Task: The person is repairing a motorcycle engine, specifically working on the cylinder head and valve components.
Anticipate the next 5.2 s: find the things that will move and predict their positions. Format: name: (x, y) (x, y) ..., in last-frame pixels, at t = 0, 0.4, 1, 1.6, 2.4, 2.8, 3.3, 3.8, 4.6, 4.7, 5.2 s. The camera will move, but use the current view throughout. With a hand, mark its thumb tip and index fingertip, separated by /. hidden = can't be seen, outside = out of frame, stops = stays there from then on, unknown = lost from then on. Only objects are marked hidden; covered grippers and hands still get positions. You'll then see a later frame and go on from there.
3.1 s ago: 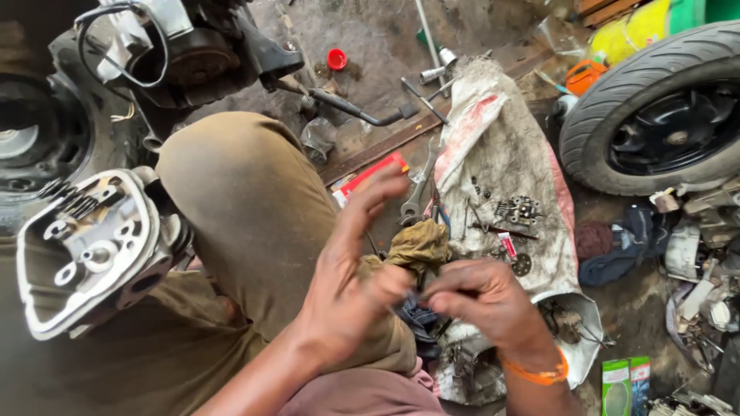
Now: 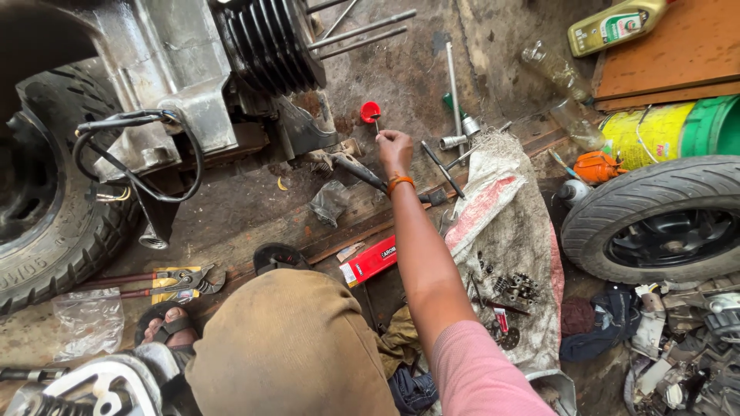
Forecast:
metal engine valve: (377, 125) (405, 144) (512, 358) (523, 399) (522, 372) (520, 373) (505, 370) (493, 341) (496, 284) (520, 297) (460, 406)
right hand: (379, 134)/(381, 133) (416, 149)/(405, 146) (518, 377)/(505, 347) (569, 404)/(576, 367) (565, 388)/(614, 356) (634, 406)/(569, 380) (500, 379)/(573, 373) (493, 322)/(544, 343) (512, 305)/(515, 281) (554, 316)/(531, 290) outside/(499, 383)

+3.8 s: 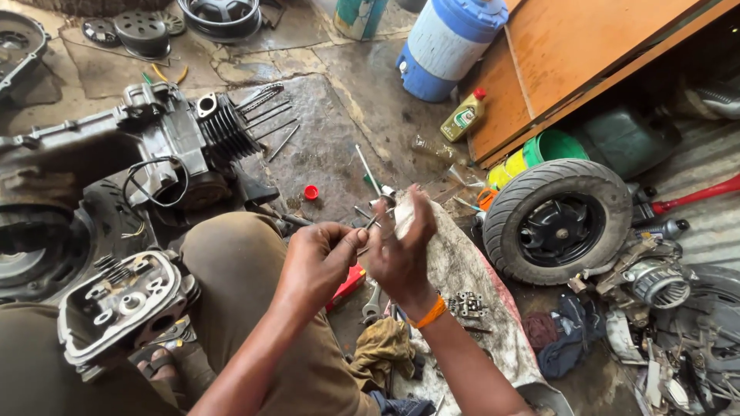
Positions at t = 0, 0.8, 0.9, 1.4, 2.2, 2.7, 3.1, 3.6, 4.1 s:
metal engine valve: (369, 226) (393, 228) (408, 232) (371, 290) (182, 281) (117, 306) (177, 303) (342, 244) (332, 249)
aluminium cylinder head: (125, 310) (125, 310) (125, 310) (125, 310) (121, 263) (120, 271) (117, 272) (124, 316) (153, 322)
left hand: (360, 235)/(360, 245) (355, 247)/(359, 269) (356, 262)/(360, 279) (199, 325)/(139, 290) (50, 327)/(14, 280) (53, 338)/(26, 294) (80, 340)/(36, 303) (99, 400)/(83, 393) outside/(136, 400)
right hand: (380, 232)/(380, 205) (407, 240)/(403, 224) (430, 238)/(415, 227) (394, 292)/(391, 269) (219, 293)/(230, 256) (151, 319)/(142, 282) (221, 313)/(224, 274) (372, 253)/(365, 233) (363, 256)/(355, 236)

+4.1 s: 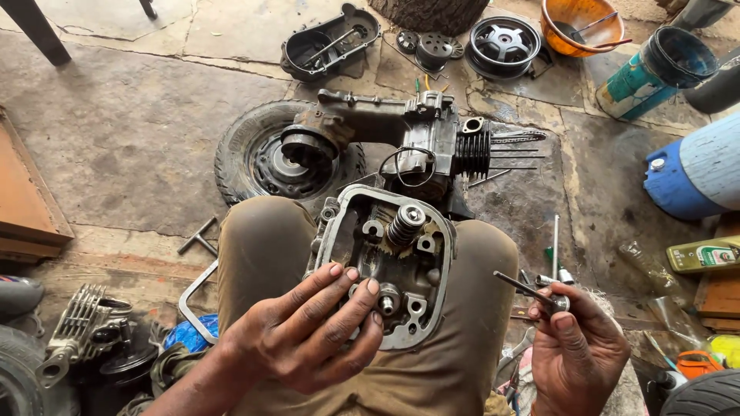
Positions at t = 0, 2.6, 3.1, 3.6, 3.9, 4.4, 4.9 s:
mustard-brown rag: (497, 407) outside (555, 415) (605, 390) (538, 314) (478, 365) outside
right hand: (565, 317)/(560, 292) (527, 412)/outside (683, 414)/(642, 397) outside/(647, 412) outside outside outside

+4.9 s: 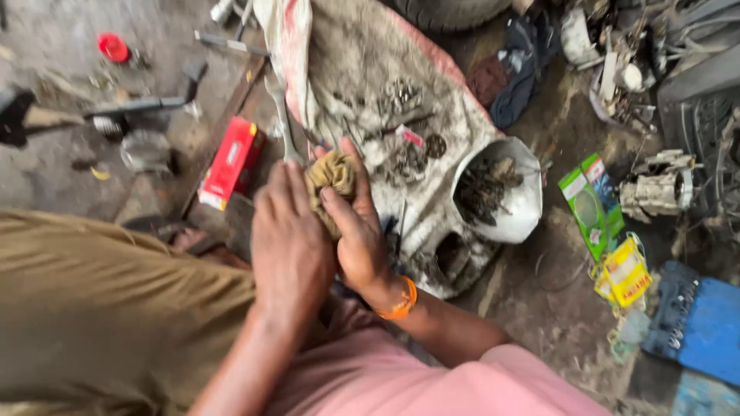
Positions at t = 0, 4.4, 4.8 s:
mustard-brown rag: (331, 183) (81, 261) hidden
left hand: (318, 227)/(295, 173) outside outside
right hand: (331, 190)/(337, 144) (323, 110)/(323, 100) (27, 233)/(2, 206)

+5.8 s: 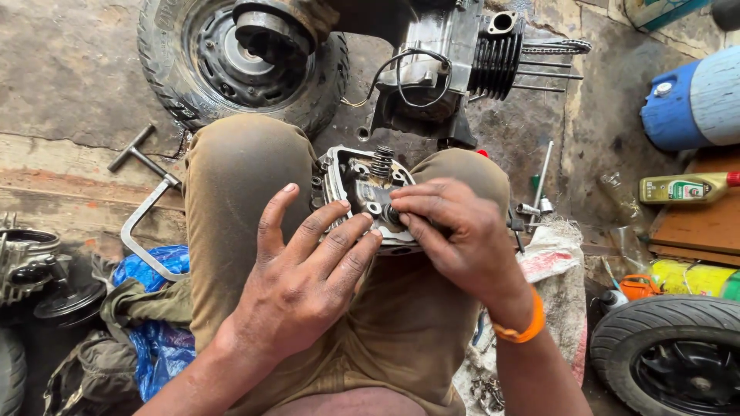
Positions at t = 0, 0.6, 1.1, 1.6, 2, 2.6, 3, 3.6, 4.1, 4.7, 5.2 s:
aluminium cylinder head: (368, 199) (370, 197) (367, 201) (371, 201) (373, 197) (381, 195) (381, 195) (381, 195) (355, 205) (340, 203) (335, 201)
mustard-brown rag: hidden hidden hidden hidden hidden hidden hidden (428, 294) (496, 326) (409, 260) (391, 244)
left hand: (356, 261)/(372, 232) (360, 266)/(373, 236) (352, 272)/(366, 240) (353, 270)/(367, 240) (358, 270)/(370, 242) (338, 264)/(334, 245) (344, 253)/(338, 240) (292, 257)/(300, 255) (317, 230)/(341, 216) (339, 250)/(350, 223) (329, 245)/(345, 221)
right hand: (408, 216)/(401, 199) (397, 220)/(401, 207) (401, 232)/(390, 210) (401, 210)/(412, 207) (400, 230)/(399, 211) (533, 265)/(536, 272) (424, 283)/(428, 279) (440, 303)/(455, 301) (512, 331)/(512, 319) (384, 212)/(382, 199) (358, 239)/(356, 215)

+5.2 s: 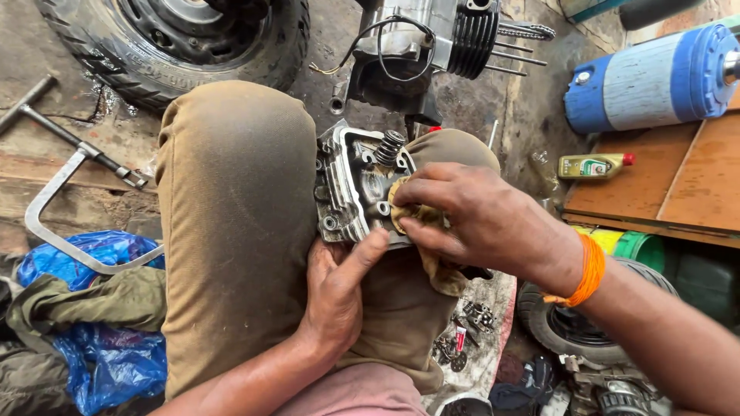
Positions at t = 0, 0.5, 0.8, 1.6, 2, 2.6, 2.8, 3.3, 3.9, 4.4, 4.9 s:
mustard-brown rag: (425, 231) (418, 222) (416, 205) (437, 211) (425, 225) (433, 232) (430, 212) (455, 199) (442, 202) (460, 186) (395, 216)
left hand: (377, 235)/(380, 209) (360, 226)/(374, 207) (367, 229)/(375, 205) (373, 239)/(379, 215) (372, 236)/(377, 212) (369, 238)/(376, 214) (366, 239)/(375, 213) (368, 237)/(375, 216) (361, 229)/(367, 206) (357, 228)/(371, 208) (363, 227)/(369, 208)
right hand: (405, 228)/(400, 203) (401, 215)/(403, 200) (419, 231)/(401, 206) (430, 201)/(422, 177) (405, 191)/(418, 192) (422, 207)/(402, 193) (427, 238)/(412, 202) (413, 244)/(396, 208) (423, 250)/(414, 207) (485, 220)/(482, 189) (406, 218)/(403, 194)

